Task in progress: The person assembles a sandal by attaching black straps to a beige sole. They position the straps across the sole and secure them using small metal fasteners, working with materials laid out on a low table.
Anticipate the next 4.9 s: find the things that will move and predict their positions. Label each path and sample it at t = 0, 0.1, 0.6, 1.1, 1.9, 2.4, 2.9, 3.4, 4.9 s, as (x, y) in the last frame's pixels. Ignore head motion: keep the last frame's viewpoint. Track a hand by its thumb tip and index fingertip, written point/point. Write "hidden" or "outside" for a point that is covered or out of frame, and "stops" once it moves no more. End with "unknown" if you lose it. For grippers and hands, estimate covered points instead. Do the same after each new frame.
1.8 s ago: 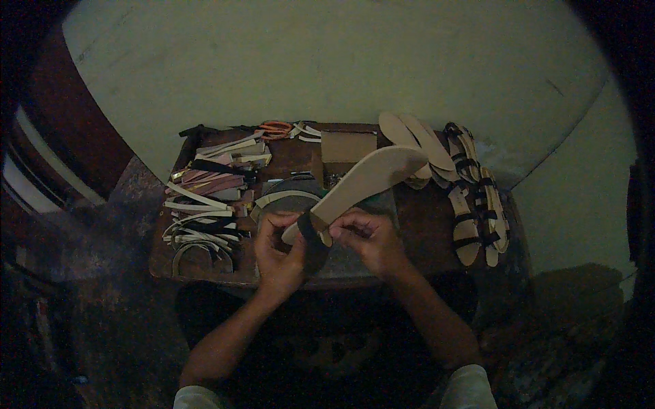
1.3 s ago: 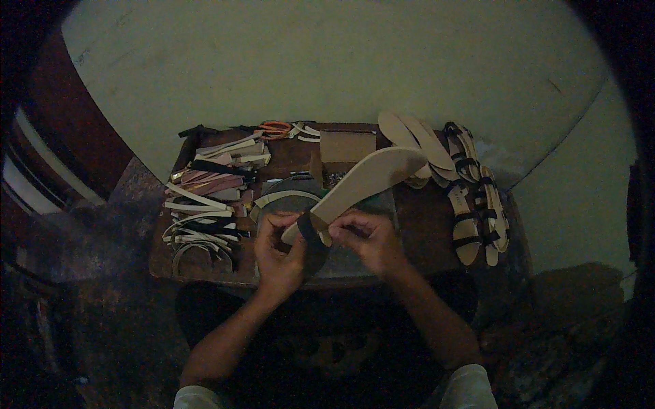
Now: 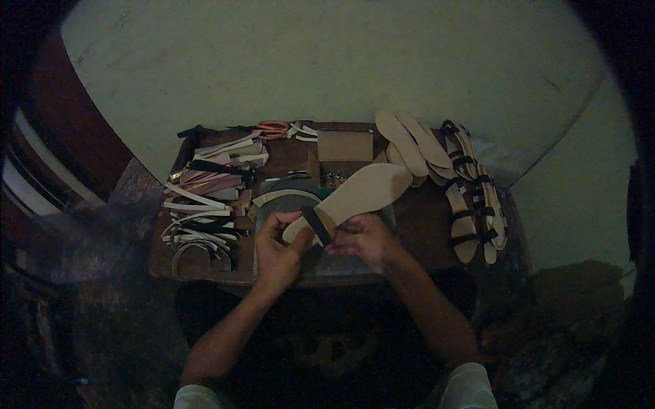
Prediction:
beige sandal sole: (348, 200) (348, 200) (347, 200) (330, 174) (325, 173) (322, 168) (305, 183) (318, 174) (319, 195)
short black heel strap: (317, 227) (317, 227) (320, 231) (299, 226) (298, 228) (301, 222) (335, 223) (325, 216) (325, 235)
left hand: (309, 229)/(301, 219) (308, 229)/(300, 219) (314, 232)/(303, 224) (306, 221)/(296, 209) (305, 231)/(308, 221) (303, 217)/(290, 207) (327, 237)/(311, 228) (312, 228)/(301, 214) (310, 226)/(305, 207)
right hand: (332, 234)/(326, 226) (332, 234)/(326, 226) (331, 234)/(325, 224) (334, 222)/(333, 206) (325, 233)/(327, 225) (330, 223)/(333, 210) (342, 217)/(344, 198) (336, 220)/(341, 203) (339, 248)/(334, 221)

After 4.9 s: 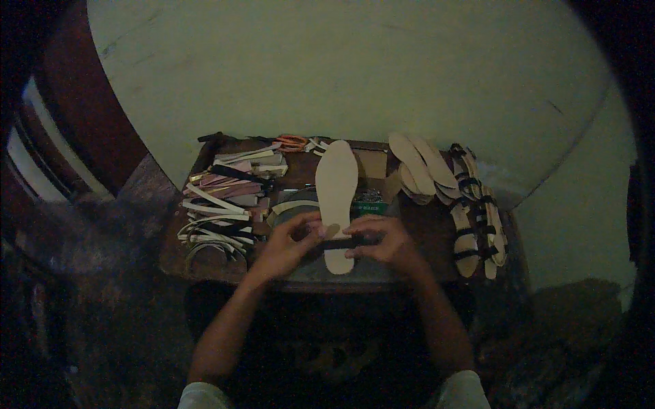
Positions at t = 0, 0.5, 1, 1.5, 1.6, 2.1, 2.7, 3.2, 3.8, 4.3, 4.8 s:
beige sandal sole: (336, 207) (341, 233) (337, 248) (341, 241) (341, 241) (344, 233) (341, 232) (339, 240) (338, 247) (347, 247) (351, 246)
short black heel strap: (339, 243) (351, 277) (353, 286) (354, 282) (355, 283) (357, 276) (354, 279) (344, 287) (344, 293) (350, 287) (351, 282)
long black toe strap: (296, 204) (296, 204) (298, 204) (299, 201) (297, 192) (341, 206) (337, 212) (340, 214) (336, 228) (344, 228) (350, 219)
left hand: (326, 234)/(321, 217) (336, 245)/(328, 246) (299, 213)/(295, 201) (288, 214)/(285, 202) (282, 210)/(276, 202) (324, 231)/(319, 221) (328, 230)/(314, 220) (328, 230)/(319, 211) (322, 235)/(318, 213) (327, 239)/(318, 203) (342, 242)/(336, 206)
right hand: (351, 257)/(348, 231) (351, 236)/(356, 217) (346, 243)/(347, 223) (350, 235)/(350, 222) (350, 234)/(351, 222) (355, 224)/(369, 198) (355, 227)/(357, 202) (358, 229)/(358, 214) (353, 236)/(351, 217) (359, 230)/(359, 219) (363, 226)/(365, 216)

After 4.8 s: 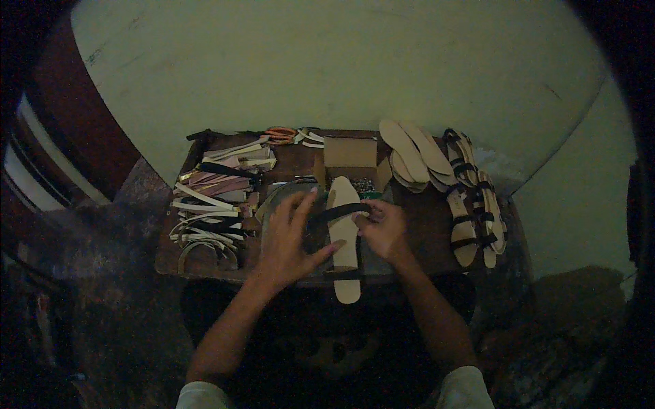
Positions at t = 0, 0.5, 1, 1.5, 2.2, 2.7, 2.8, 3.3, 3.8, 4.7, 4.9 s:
beige sandal sole: (344, 238) (341, 241) (340, 242) (348, 234) (344, 235) (333, 236) (333, 236) (326, 233) (320, 235) stops
short black heel strap: (345, 275) (345, 281) (348, 284) (359, 279) (351, 276) (333, 278) (333, 277) (322, 280) (313, 280) (303, 280) (302, 281)
long black toe strap: (340, 211) (341, 210) (338, 213) (340, 204) (340, 203) (333, 206) (333, 206) (326, 209) (321, 206) (317, 212) (317, 211)
left hand: (332, 235)/(323, 198) (319, 230)/(319, 210) (317, 231)/(317, 212) (312, 226)/(313, 212) (317, 223)/(312, 206) (313, 222)/(310, 206) (314, 222)/(313, 207) (314, 218)/(318, 218) (308, 215)/(313, 218) stops
right hand: (355, 218)/(357, 207) (354, 217)/(355, 206) (350, 221)/(350, 205) (358, 213)/(361, 198) (355, 210)/(360, 201) (348, 214)/(353, 206) (348, 214)/(353, 205) (344, 217)/(347, 205) (339, 222)/(340, 208) (345, 217)/(338, 217) (346, 217)/(338, 217)

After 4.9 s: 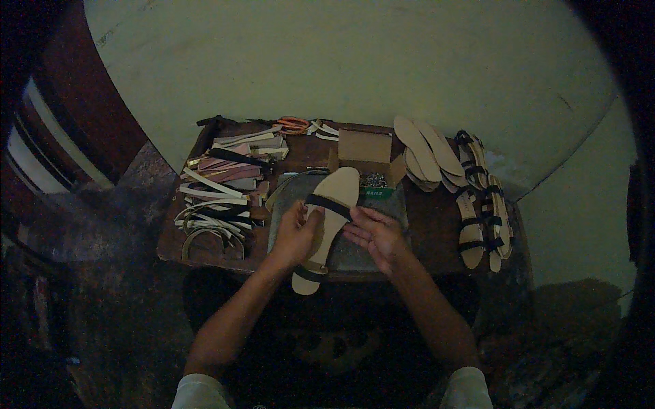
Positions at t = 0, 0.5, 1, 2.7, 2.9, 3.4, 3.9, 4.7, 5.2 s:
beige sandal sole: (326, 229) (325, 231) (329, 229) (319, 227) (322, 231) (329, 243) (308, 215) (318, 215) (333, 238)
short black heel strap: (309, 274) (309, 275) (313, 275) (301, 270) (300, 274) (300, 281) (292, 263) (305, 263) (311, 283)
long black toe strap: (329, 203) (328, 205) (331, 204) (324, 201) (329, 206) (343, 226) (311, 192) (319, 192) (341, 217)
left hand: (321, 209)/(320, 208) (321, 209)/(319, 206) (325, 209)/(323, 212) (313, 205)/(311, 207) (319, 211)/(317, 210) (329, 226)/(327, 214) (304, 196)/(303, 191) (306, 194)/(308, 195) (330, 219)/(327, 219)
right hand: (357, 211)/(349, 211) (355, 213)/(348, 212) (356, 211)/(349, 211) (343, 225)/(346, 207) (346, 232)/(349, 206) (345, 237)/(342, 216) (378, 196)/(377, 184) (365, 173)/(362, 172) (378, 197)/(382, 192)

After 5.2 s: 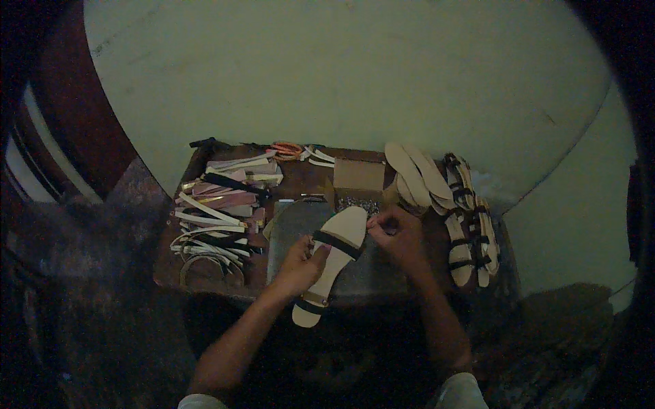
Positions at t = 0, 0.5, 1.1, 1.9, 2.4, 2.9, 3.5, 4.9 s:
beige sandal sole: (331, 264) (330, 281) (327, 289) (332, 282) (328, 286) (329, 293) stops
short black heel strap: (310, 307) (302, 312) (297, 316) (299, 318) (299, 317) (305, 322) stops
long black toe strap: (338, 243) (347, 259) (351, 267) (347, 262) (346, 261) (350, 265) (351, 268) (353, 273)
small metal tack: (369, 222) (359, 246) hidden hidden hidden hidden hidden hidden
left hand: (327, 246)/(323, 245) (336, 259)/(333, 263) (341, 268)/(341, 266) (335, 264)/(333, 260) (338, 264)/(337, 262) (343, 271)/(339, 269) (343, 274)/(338, 270) (341, 273)/(334, 272)
right hand: (373, 225)/(377, 220) (365, 250)/(363, 243) (358, 263)/(355, 260) (363, 250)/(360, 242) (361, 255)/(354, 250) (357, 264)/(351, 253) (353, 268)/(347, 254) (353, 267)/(344, 258)

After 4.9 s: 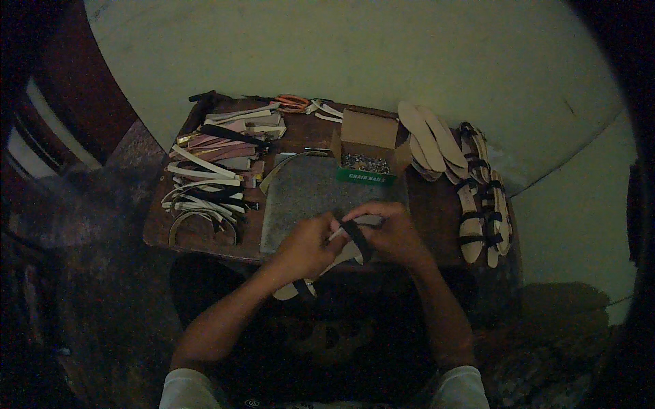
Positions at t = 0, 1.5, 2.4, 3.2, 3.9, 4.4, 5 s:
beige sandal sole: (332, 260) (326, 218) (327, 217) (327, 217) (323, 215) (332, 210) (319, 206)
short black heel strap: (303, 289) (310, 267) (315, 270) (325, 265) (313, 264) (319, 269) (309, 264)
long black toe strap: (357, 236) (333, 188) (329, 190) (328, 182) (326, 182) (331, 197) (320, 189)
left hand: (344, 236)/(336, 234) (317, 193)/(323, 201) (325, 197)/(316, 198) (322, 191)/(326, 199) (323, 190)/(322, 198) (334, 203)/(333, 196) (325, 200)/(321, 193)
right hand: (358, 229)/(349, 218) (349, 213)/(355, 191) (350, 211)/(353, 198) (354, 205)/(357, 191) (347, 210)/(351, 196) (348, 208)/(345, 204) (353, 199)/(343, 195)

